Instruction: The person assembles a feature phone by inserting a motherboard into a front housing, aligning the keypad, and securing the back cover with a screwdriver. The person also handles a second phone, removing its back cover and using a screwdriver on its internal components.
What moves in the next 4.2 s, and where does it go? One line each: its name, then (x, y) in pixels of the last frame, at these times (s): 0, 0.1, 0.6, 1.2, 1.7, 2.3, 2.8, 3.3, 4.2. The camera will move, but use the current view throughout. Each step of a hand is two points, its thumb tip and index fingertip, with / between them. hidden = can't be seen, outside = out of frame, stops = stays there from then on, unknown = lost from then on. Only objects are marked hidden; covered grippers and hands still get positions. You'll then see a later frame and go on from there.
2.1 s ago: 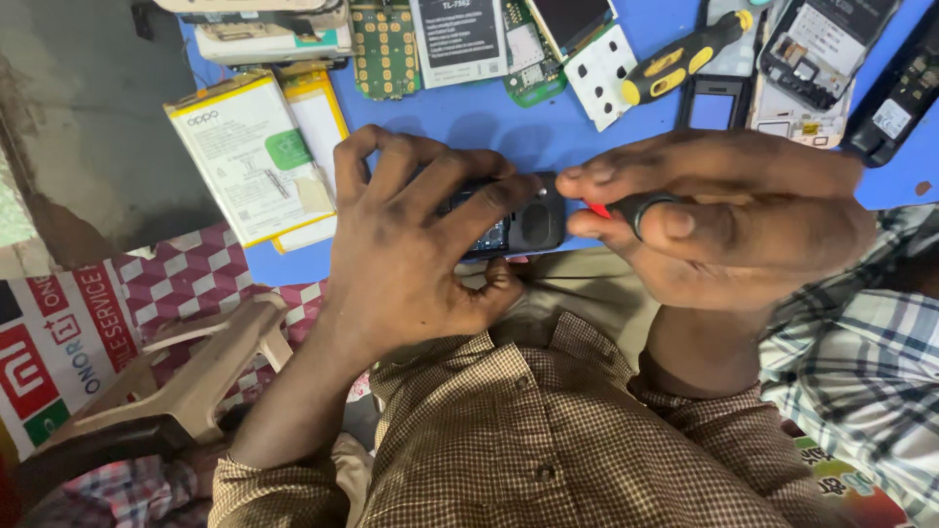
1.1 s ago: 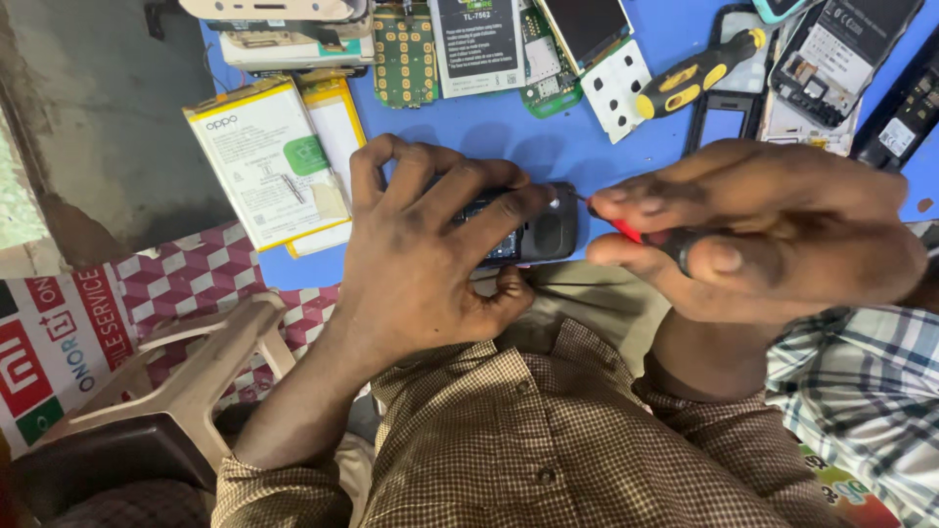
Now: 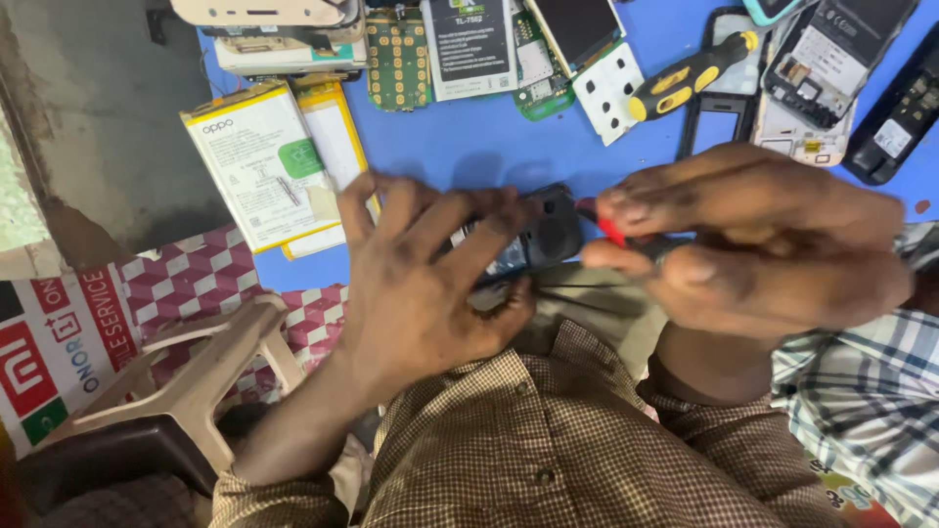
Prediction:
black feature phone with exposed blue circuit board: (503, 242) (517, 248) (550, 253) (569, 256) stops
red and black precision screwdriver: (622, 236) (608, 233) (642, 193) (647, 185) (640, 198) (612, 204) (629, 215) (639, 165) (632, 179)
left hand: (523, 279)/(528, 203) (544, 283)/(533, 208) (588, 321)/(543, 243) (588, 351)/(545, 256) (588, 352)/(544, 258) stops
right hand: (653, 276)/(672, 255) (613, 267)/(661, 255) (598, 229)/(740, 192) (613, 210)/(728, 166) (693, 250)/(722, 213) (671, 233)/(690, 200) (713, 260)/(692, 237) (651, 202)/(705, 149) (650, 197)/(692, 160)

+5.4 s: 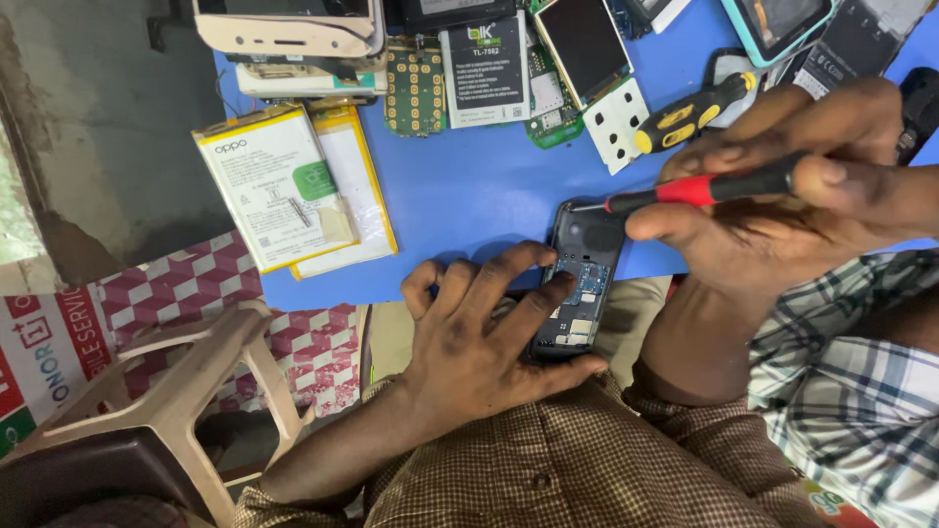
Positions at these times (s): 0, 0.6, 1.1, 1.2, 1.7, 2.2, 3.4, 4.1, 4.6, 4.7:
black feature phone with exposed blue circuit board: (577, 280) (510, 247) stops
red and black precision screwdriver: (697, 189) (751, 188) (733, 205) (716, 209) (714, 199) (656, 254) (685, 216) (709, 193) (704, 241) (708, 221)
left hand: (598, 365)/(559, 283) (488, 299)/(492, 247) (475, 275)/(485, 240) (474, 275)/(486, 240) (475, 273)/(487, 237) (480, 272)/(491, 230) (481, 271)/(490, 230) (502, 281)/(490, 234) (555, 276)/(490, 243) (557, 275)/(489, 244)
right hand: (653, 231)/(760, 152) (753, 191)/(801, 144) (719, 217)/(747, 167) (704, 220)/(741, 166) (690, 204)/(829, 136) (671, 290)/(707, 278) (667, 244)/(743, 198) (663, 235)/(808, 188) (646, 264)/(755, 235) (639, 248)/(733, 212)

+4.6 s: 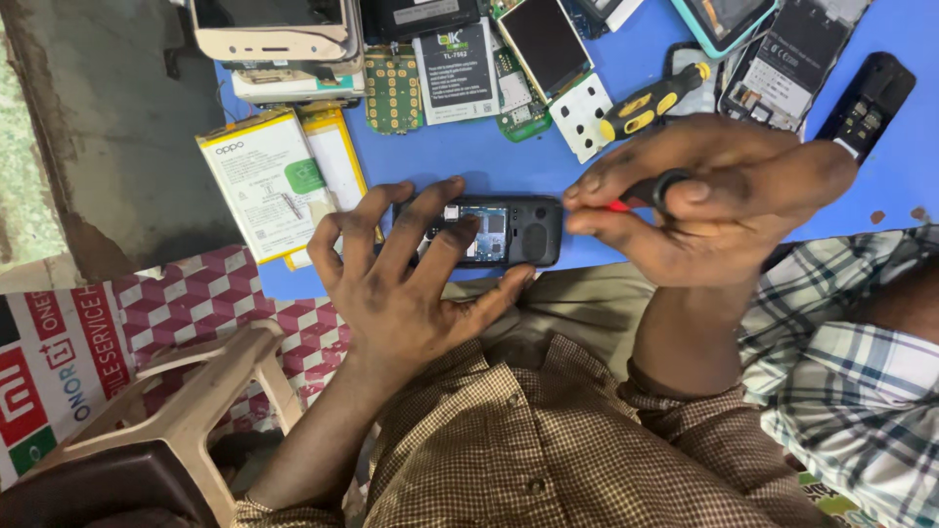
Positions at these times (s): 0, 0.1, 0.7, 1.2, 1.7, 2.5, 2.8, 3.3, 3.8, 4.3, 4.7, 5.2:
black feature phone with exposed blue circuit board: (478, 232) (479, 229) (475, 233) (508, 250) (509, 253) (510, 256) (509, 255) (512, 253) (513, 255) (511, 252) (496, 250) (486, 212)
red and black precision screwdriver: (628, 198) (633, 183) hidden hidden (627, 189) (598, 220) (582, 201) (636, 171) (631, 208) (713, 145) (755, 187) (788, 141)
left hand: (524, 261)/(462, 232) (526, 260)/(461, 233) (520, 262)/(460, 236) (544, 284)/(484, 251) (546, 281)/(491, 237) (545, 282)/(490, 237) (547, 281)/(491, 238) (549, 284)/(494, 238) (547, 280)/(492, 236) (546, 283)/(492, 238) (523, 276)/(500, 241) (517, 247)/(485, 193)
right hand: (590, 231)/(656, 179) (583, 217)/(646, 168) (652, 225)/(587, 241) (731, 214)/(673, 201) (643, 205)/(648, 192) (610, 242)/(630, 215) (590, 231)/(609, 194) (600, 216)/(678, 154) (618, 249)/(685, 193) (665, 161)/(825, 89) (717, 191)/(857, 132) (759, 142)/(910, 124)

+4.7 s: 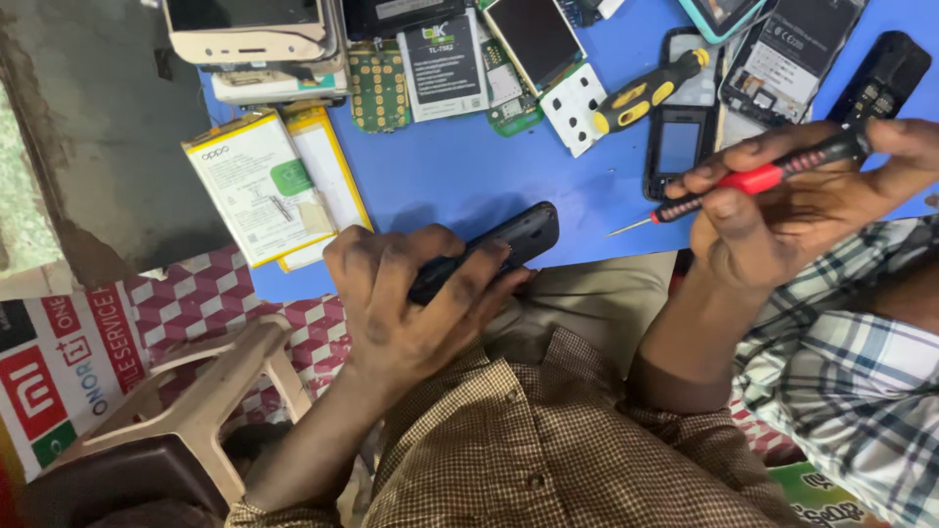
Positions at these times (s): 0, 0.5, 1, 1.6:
black feature phone with exposed blue circuit board: (486, 254) (474, 215) (473, 199) (464, 212)
red and black precision screwdriver: (757, 179) (792, 129) (770, 112) (761, 107)
left hand: (515, 279)/(488, 245) (507, 249)/(471, 195) (515, 233)/(447, 173) (450, 287)/(393, 249)
right hand: (717, 183)/(865, 118) (760, 131)/(923, 109) (733, 119)/(869, 98) (734, 114)/(871, 92)

